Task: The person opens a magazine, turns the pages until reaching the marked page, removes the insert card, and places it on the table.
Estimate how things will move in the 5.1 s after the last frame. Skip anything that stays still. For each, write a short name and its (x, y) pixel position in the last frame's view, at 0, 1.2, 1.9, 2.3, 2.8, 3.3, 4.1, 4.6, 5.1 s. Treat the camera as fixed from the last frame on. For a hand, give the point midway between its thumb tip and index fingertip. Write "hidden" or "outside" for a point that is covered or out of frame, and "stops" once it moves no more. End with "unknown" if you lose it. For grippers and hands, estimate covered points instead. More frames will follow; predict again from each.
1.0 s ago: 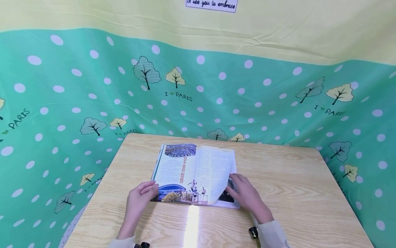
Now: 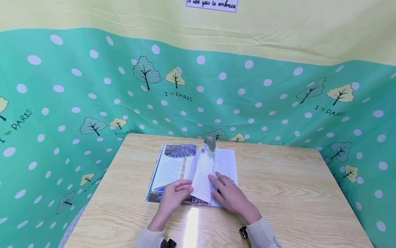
left hand: (190, 187) (150, 189) (143, 192) (141, 192) (147, 190) (164, 188) (192, 185) (193, 187) (185, 186)
right hand: (209, 185) (213, 196) (219, 193) (223, 186) (228, 186) (219, 183) (211, 184) unknown

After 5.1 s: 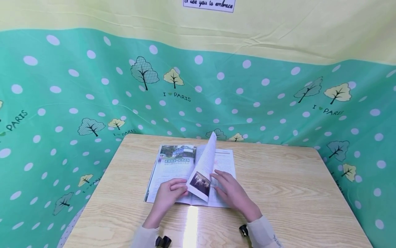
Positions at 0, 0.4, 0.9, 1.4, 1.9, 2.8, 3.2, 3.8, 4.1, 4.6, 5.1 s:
left hand: (184, 186) (167, 186) (152, 189) (143, 191) (140, 193) (144, 189) stops
right hand: (212, 182) (217, 178) (220, 173) (222, 169) (220, 170) (218, 172) (216, 173) (215, 174) (215, 175) (216, 174) (218, 174)

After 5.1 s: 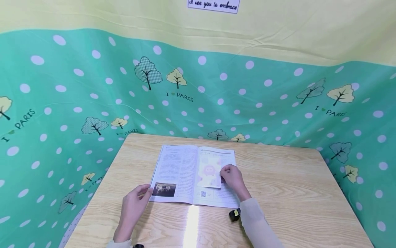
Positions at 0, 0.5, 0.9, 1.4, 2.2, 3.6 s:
pastel card with pink cartoon: (210, 171) (212, 171) (219, 171) (233, 172) (258, 181) (262, 190)
left hand: (147, 188) (147, 188) (149, 188) (155, 187) stops
right hand: (220, 174) (222, 171) (229, 172) (244, 172) (269, 181) (275, 188)

